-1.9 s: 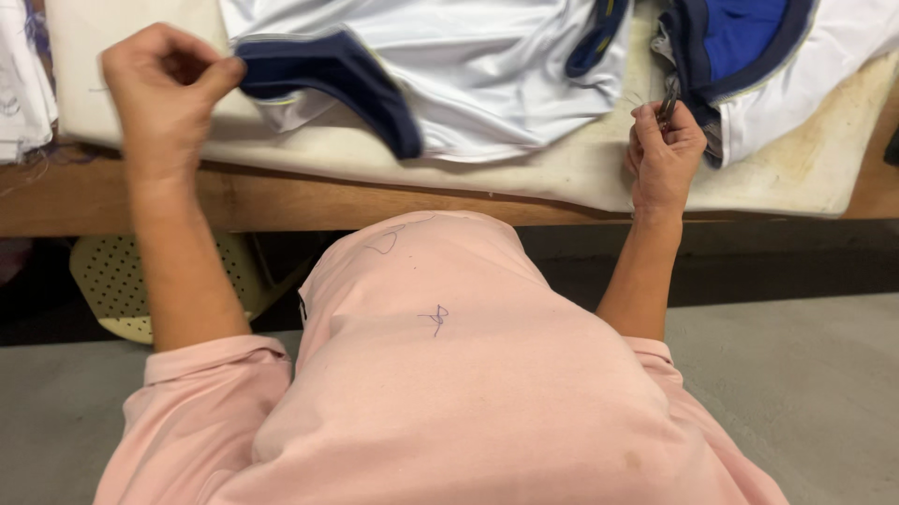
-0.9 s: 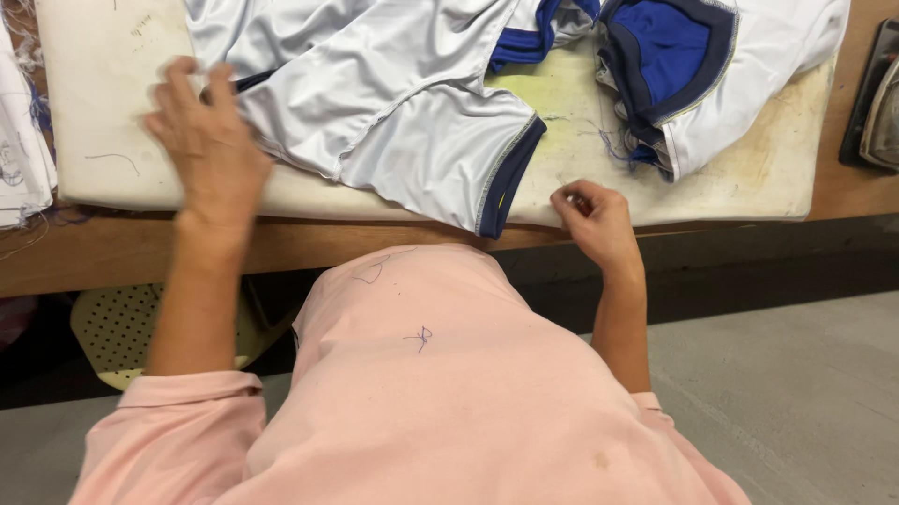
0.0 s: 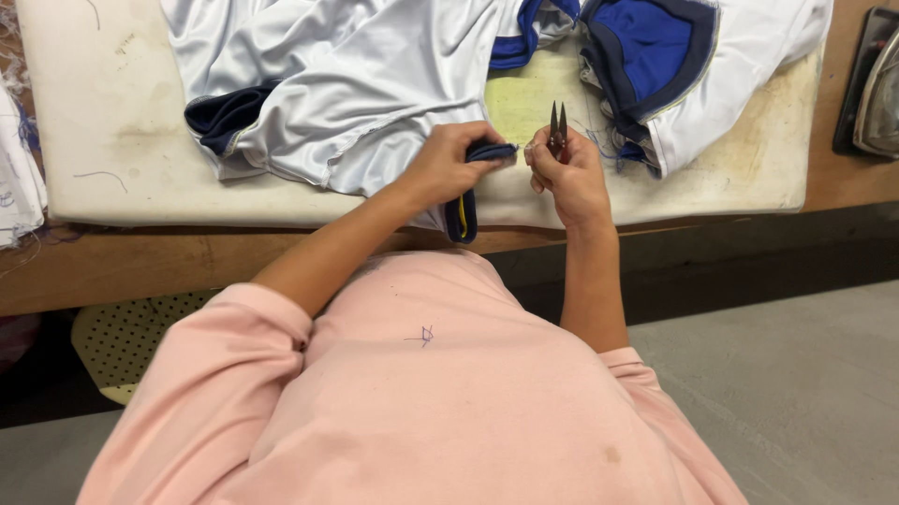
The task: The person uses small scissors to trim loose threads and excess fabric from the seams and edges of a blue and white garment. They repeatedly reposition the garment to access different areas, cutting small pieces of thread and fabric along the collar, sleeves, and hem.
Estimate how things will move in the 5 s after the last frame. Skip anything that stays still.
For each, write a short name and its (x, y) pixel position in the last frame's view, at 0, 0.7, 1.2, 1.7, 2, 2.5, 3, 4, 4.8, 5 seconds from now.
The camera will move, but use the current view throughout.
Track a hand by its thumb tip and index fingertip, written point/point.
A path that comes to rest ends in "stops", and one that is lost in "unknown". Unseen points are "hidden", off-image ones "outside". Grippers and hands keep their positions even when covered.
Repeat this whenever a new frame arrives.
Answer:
white shirt with navy and blue trim: (365, 84) (367, 77) (356, 78) stops
small black thread snips: (558, 133) (491, 159) (462, 161) (455, 160) (454, 167) (459, 161) (471, 163) stops
left hand: (499, 164)/(507, 143) (434, 179)/(452, 142) (439, 178)/(455, 134) (443, 180)/(455, 131) (445, 183)/(455, 134) (444, 185)/(452, 129) (418, 171)/(442, 103) (432, 166)/(429, 120) (423, 165)/(429, 113) (420, 163)/(426, 109)
right hand: (531, 145)/(534, 148) (493, 151)/(485, 166) (456, 160)/(459, 181) (461, 162)/(463, 182) (456, 167)/(461, 183) (457, 163)/(463, 181) (460, 165)/(466, 171) (465, 161)/(469, 172) (458, 155)/(472, 166) (458, 152)/(475, 164)

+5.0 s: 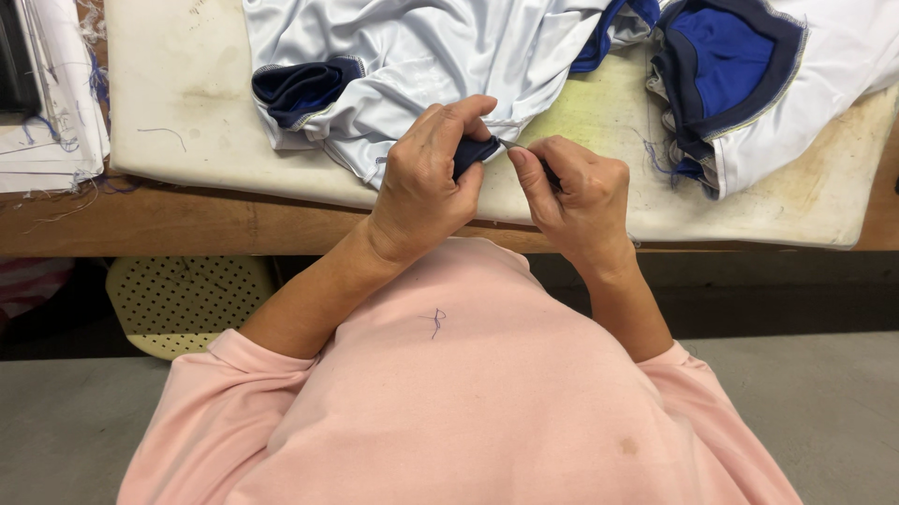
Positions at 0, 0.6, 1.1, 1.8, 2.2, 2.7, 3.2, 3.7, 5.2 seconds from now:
small black thread snips: (523, 153) (538, 146) (525, 151) (536, 147) (522, 152) (521, 152) (542, 147) hidden (516, 147)
left hand: (472, 154)/(489, 99) (476, 150)/(480, 95) (469, 152)/(477, 87) (472, 151)/(476, 86) (481, 150)/(477, 96) (480, 151)/(480, 101) (497, 163)/(487, 99) (485, 151)/(491, 118) (490, 143)/(488, 130)
right hand: (513, 146)/(527, 160) (522, 142)/(527, 156) (504, 148)/(519, 158) (510, 145)/(529, 155) (502, 147)/(511, 157) (510, 155)/(514, 169) (501, 154)/(511, 143) (530, 137)/(530, 140) (500, 145)/(522, 148)

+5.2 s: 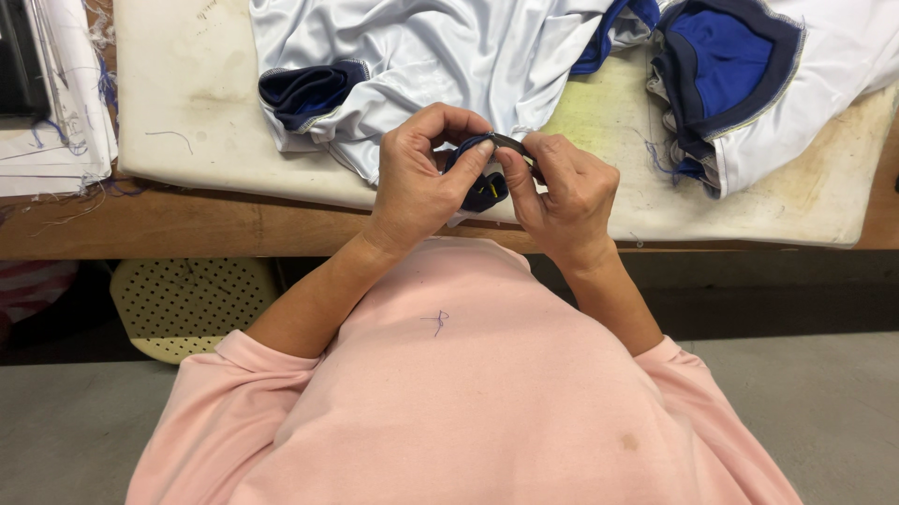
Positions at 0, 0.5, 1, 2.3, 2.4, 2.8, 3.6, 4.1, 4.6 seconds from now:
white shirt with navy and blue trim: (424, 63) (425, 65) (424, 67) (443, 72) (443, 66) (474, 62) (505, 61) (520, 67) (525, 41)
small black thread snips: (514, 147) (513, 149) (511, 150) (680, 177) (689, 166) (459, 161) (542, 130) (462, 127) (483, 106)
left hand: (489, 144)/(487, 132) (483, 144)/(483, 137) (484, 148)/(484, 139) (298, 110)/(275, 59) (304, 120)/(292, 82) outside (401, 129)/(376, 49) (405, 166)/(409, 131) (422, 161)/(438, 144)
right hand: (499, 146)/(520, 148) (495, 148)/(521, 143) (492, 148)/(516, 148) (652, 190)/(648, 179) (660, 181)/(659, 170) (437, 165)/(436, 146) (501, 120)/(505, 110) (421, 136)/(425, 135) (446, 102)/(453, 117)

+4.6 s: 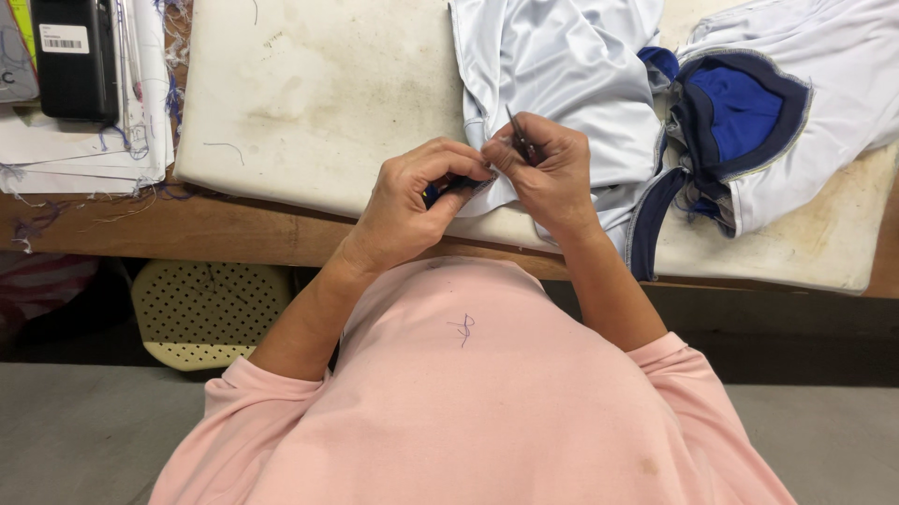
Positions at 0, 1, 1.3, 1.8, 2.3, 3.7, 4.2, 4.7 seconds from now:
white shirt with navy and blue trim: (569, 91) (571, 104) (568, 101) (556, 94) (553, 121) (552, 106) (549, 107) (545, 109)
small black thread snips: (524, 144) (513, 195) (504, 195) (520, 191) (482, 181) (512, 194) (495, 191) (495, 189)
left hand: (467, 190)/(484, 177) (480, 213)/(506, 180) (479, 215)/(509, 185) (484, 208)/(474, 147) (388, 181)/(387, 169) (465, 189)/(466, 172) (466, 191)/(469, 176) (466, 188)/(459, 184)
right hand: (491, 139)/(496, 152) (522, 182)/(521, 203) (515, 185)/(521, 206) (500, 184)/(499, 184) (477, 183)/(462, 175) (500, 185)/(504, 190) (487, 187)/(493, 192) (492, 189)/(498, 195)

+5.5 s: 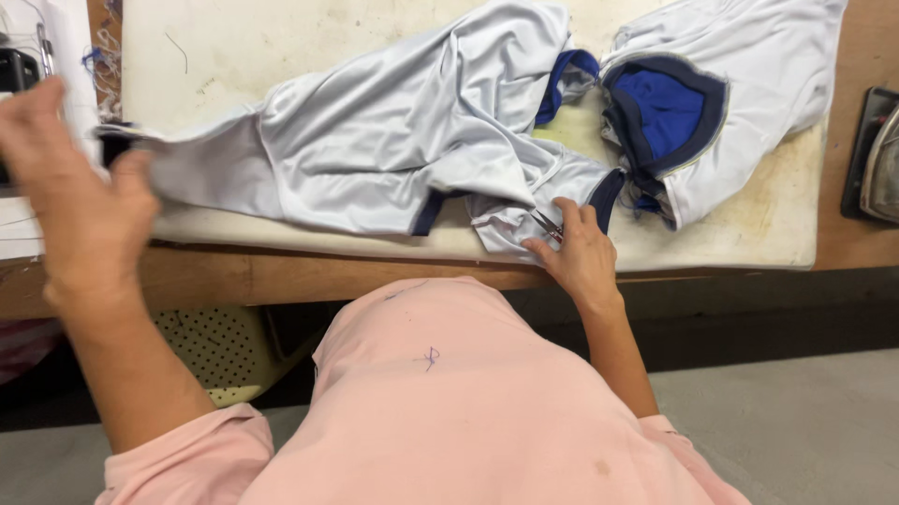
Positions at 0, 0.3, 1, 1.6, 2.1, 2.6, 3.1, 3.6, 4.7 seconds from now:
white shirt with navy and blue trim: (407, 133) (408, 128) (411, 144) (415, 142) (366, 103) (387, 120) (371, 129) (346, 140) (326, 150)
small black thread snips: (549, 226) (533, 230) (602, 175) (455, 227) (594, 70) (625, 153) (515, 185) (552, 218) (483, 208)
left hand: (160, 163)/(95, 102) (386, 235)/(388, 220) (312, 172)/(315, 176) (444, 226)/(444, 194) (430, 212)/(449, 150) (332, 65)/outside (431, 239)/(440, 157) (467, 236)/(468, 224) (457, 244)/(474, 196)
right hand: (524, 244)/(558, 203) (511, 234)/(528, 215) (580, 175)/(575, 178) (457, 231)/(451, 220) (585, 76)/(592, 64) (609, 158)/(628, 151) (489, 174)/(497, 180) (501, 222)/(508, 191) (493, 214)/(495, 223)

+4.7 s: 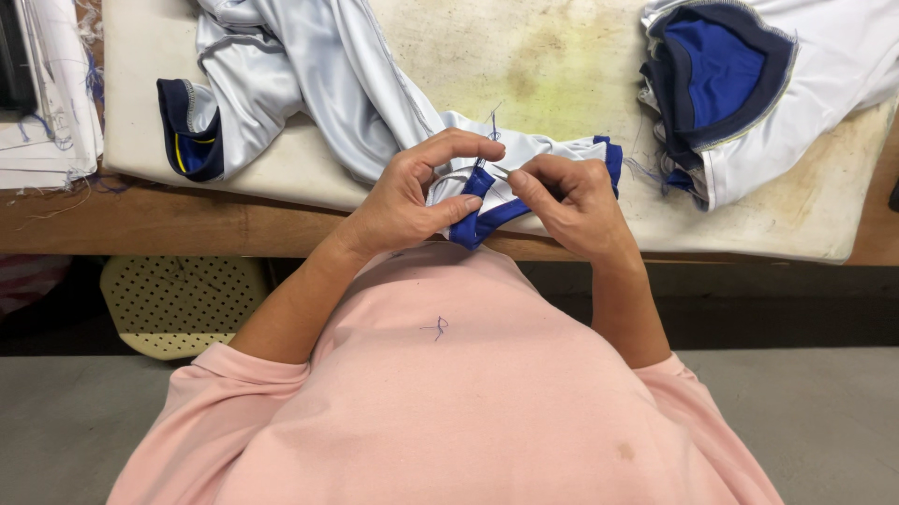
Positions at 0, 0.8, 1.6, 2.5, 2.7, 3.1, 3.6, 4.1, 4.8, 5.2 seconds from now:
white shirt with navy and blue trim: (344, 98) (343, 100) (345, 102) (360, 93) (362, 87) (358, 71) (354, 64) (352, 71) stops
small black thread snips: (506, 174) (500, 175) (496, 174) (563, 125) (550, 155) (561, 120) (516, 169) stops
left hand: (477, 208)/(499, 157) (484, 214)/(506, 163) (484, 212)/(504, 162) (474, 182)/(483, 154) (477, 195)/(503, 179) (498, 173)/(517, 158) (497, 175)/(523, 143) (502, 178)/(528, 149) (500, 184)/(529, 155) (501, 187)/(533, 160)
right hand: (516, 180)/(517, 190) (507, 175)/(508, 191) (503, 174)/(506, 192) (510, 134)/(517, 137) (502, 151)/(512, 151) (518, 134)/(525, 119) (529, 170)/(520, 194) stops

